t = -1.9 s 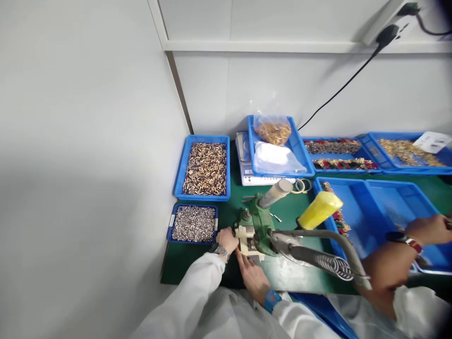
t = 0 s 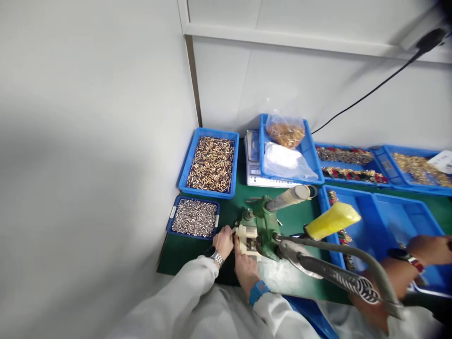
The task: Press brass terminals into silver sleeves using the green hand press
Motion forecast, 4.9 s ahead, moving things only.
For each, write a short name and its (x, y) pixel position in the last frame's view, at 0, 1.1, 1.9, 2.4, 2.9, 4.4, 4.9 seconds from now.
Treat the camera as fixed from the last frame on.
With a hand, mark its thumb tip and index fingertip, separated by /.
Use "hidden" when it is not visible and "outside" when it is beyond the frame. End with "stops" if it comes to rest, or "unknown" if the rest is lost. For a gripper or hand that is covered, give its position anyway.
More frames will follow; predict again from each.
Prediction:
thin metal and white rod tools: (280, 223) (280, 223) (280, 223) (280, 223) (280, 223) (334, 233) (361, 254)
left hand: (230, 235)/(231, 233) (230, 258)/(222, 268) (249, 288)/(235, 287) unknown
right hand: (243, 258)/(237, 241) (268, 273)/(262, 258) (290, 214)/(289, 218) (299, 213)/(293, 211) (286, 263)/(278, 268) (341, 241)/(326, 240) (363, 253)/(364, 255)

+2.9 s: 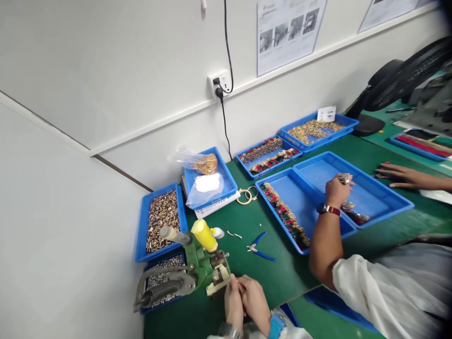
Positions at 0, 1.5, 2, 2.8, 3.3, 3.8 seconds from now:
thin metal and white rod tools: (234, 234) (251, 234) (259, 246) (262, 259) (267, 256) (265, 254)
left hand: (233, 273)/(241, 284) (229, 304)/(225, 320) (245, 318)/(236, 329) (244, 316)/(235, 328) (243, 318)/(240, 331) (239, 316)/(231, 323)
right hand: (238, 286)/(235, 296) (253, 240)/(251, 243) (262, 243)/(260, 246) (264, 260)/(262, 263) (272, 243)/(271, 247) (269, 242)/(265, 241)

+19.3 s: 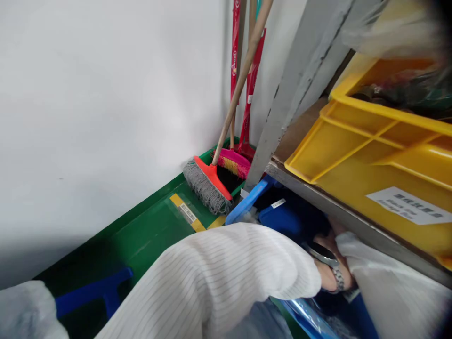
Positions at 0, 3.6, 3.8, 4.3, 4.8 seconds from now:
large blue plastic crate: (293, 259) (293, 259) (328, 264) (335, 258) (373, 293)

